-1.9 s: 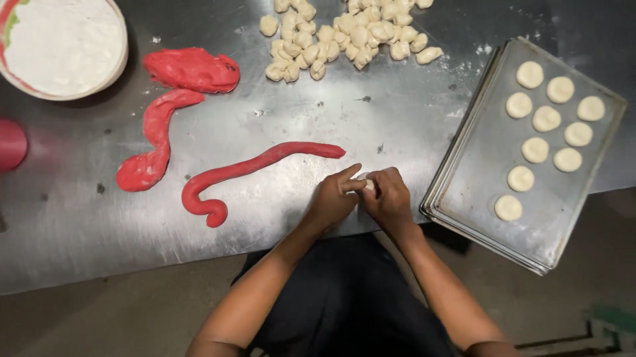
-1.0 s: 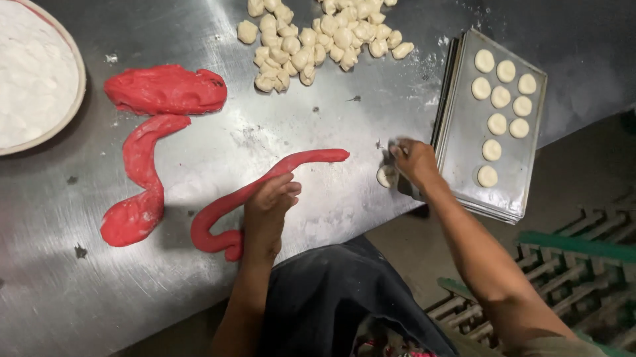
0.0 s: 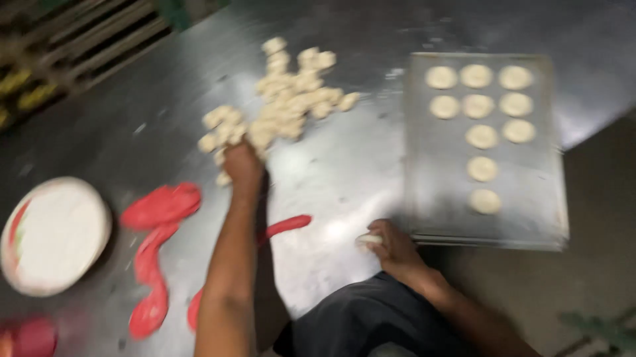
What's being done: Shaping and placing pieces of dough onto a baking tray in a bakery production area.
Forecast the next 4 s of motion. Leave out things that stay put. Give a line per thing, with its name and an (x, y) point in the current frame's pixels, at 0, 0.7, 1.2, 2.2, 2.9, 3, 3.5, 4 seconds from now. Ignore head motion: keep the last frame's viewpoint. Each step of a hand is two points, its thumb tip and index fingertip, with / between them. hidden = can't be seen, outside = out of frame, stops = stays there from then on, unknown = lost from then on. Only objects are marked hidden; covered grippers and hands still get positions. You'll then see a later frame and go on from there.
white dough piece: (369, 240) (521, 163) (519, 165) (526, 164) stops
white dough piece: hidden (296, 238) (300, 242) (234, 314) (277, 248) (296, 239) (339, 246) (329, 236)
long thin red dough rope: (266, 233) (266, 233) (266, 233) (225, 271) (237, 264) stops
small red dough piece: hidden hidden hidden hidden (321, 208) (321, 226) (339, 243) (332, 236)
left hand: (250, 143)/(246, 139) (300, 236)/(293, 229) (303, 244)/(294, 232) (235, 312)/(234, 307) (289, 265)/(276, 240) (311, 260)/(294, 231) (336, 249)/(330, 240) (326, 235)/(324, 230)
right hand: (374, 240)/(371, 227) (523, 165)/(527, 153) (506, 186)/(519, 163) (297, 228)/(296, 220) (328, 207)/(321, 206) (329, 228)/(317, 221) (343, 239)/(336, 233) (339, 243)/(322, 227)

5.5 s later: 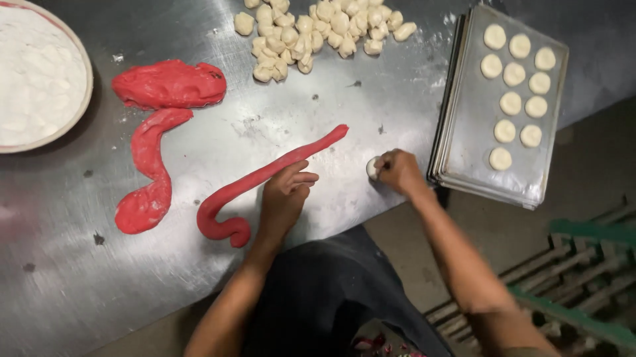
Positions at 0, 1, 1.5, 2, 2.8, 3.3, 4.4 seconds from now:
white dough piece: (376, 169) (414, 157) (436, 151) (483, 85) (484, 90) stops
white dough piece: hidden hidden (330, 57) (327, 171) (282, 179) (264, 203) (388, 162)
left hand: (306, 185)/(307, 162) (293, 119)/(288, 108) (340, 57)/(334, 48) (336, 170)/(322, 166) (286, 184)/(275, 169) (266, 201)/(263, 194) (387, 165)/(383, 156)
right hand: (378, 169)/(380, 166) (354, 131)/(375, 108) (446, 148)/(436, 138) (476, 100)/(485, 80) (369, 135)/(364, 119) (336, 153)/(335, 143) (399, 160)/(393, 159)

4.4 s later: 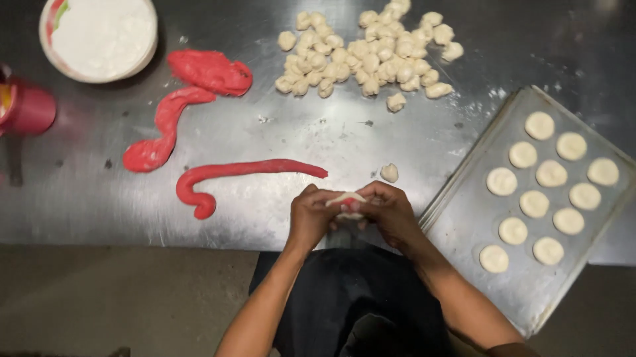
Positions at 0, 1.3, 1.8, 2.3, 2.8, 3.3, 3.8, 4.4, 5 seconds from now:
white dough piece: (347, 204) (339, 202) (346, 204) (357, 214) (355, 213) (349, 214) (383, 234) (483, 222) (498, 216)
white dough piece: (390, 173) (390, 173) (390, 173) (390, 173) (390, 173) (390, 173) (390, 173) (394, 151) (399, 129)
left hand: (345, 207)/(346, 197) (339, 208)/(340, 194) (333, 209)/(341, 204) (303, 210)/(316, 188) (267, 198)/(280, 186) (295, 119)/(298, 111) (390, 172)/(395, 147) (399, 116)/(394, 79) (405, 133)/(398, 125)
right hand: (355, 206)/(353, 203) (346, 208)/(347, 196) (346, 207)/(351, 201) (364, 218)/(361, 211) (362, 180)/(385, 165) (357, 174)/(379, 160) (387, 235)/(393, 219) (480, 224)/(485, 211) (493, 221)/(504, 207)

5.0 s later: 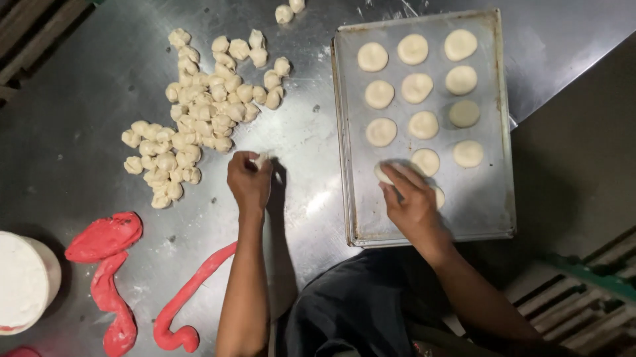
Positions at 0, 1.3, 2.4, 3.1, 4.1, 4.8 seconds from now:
white dough piece: (260, 161) (175, 343) (212, 298) (216, 311) (265, 277) (270, 265)
long thin red dough rope: (191, 287) (180, 293) stops
small red dough piece: hidden hidden (217, 297) (215, 313) (263, 278) (271, 267)
left hand: (268, 159)/(256, 159) (170, 341)/(175, 336) (204, 316)/(208, 292) (210, 320)/(208, 304) (260, 280)/(253, 275) (264, 265)/(264, 259)
right hand: (382, 183)/(381, 164) (219, 264)/(217, 262) (232, 295)/(218, 287) (251, 237)/(248, 237) (270, 264)/(269, 258) (270, 259)/(270, 255)

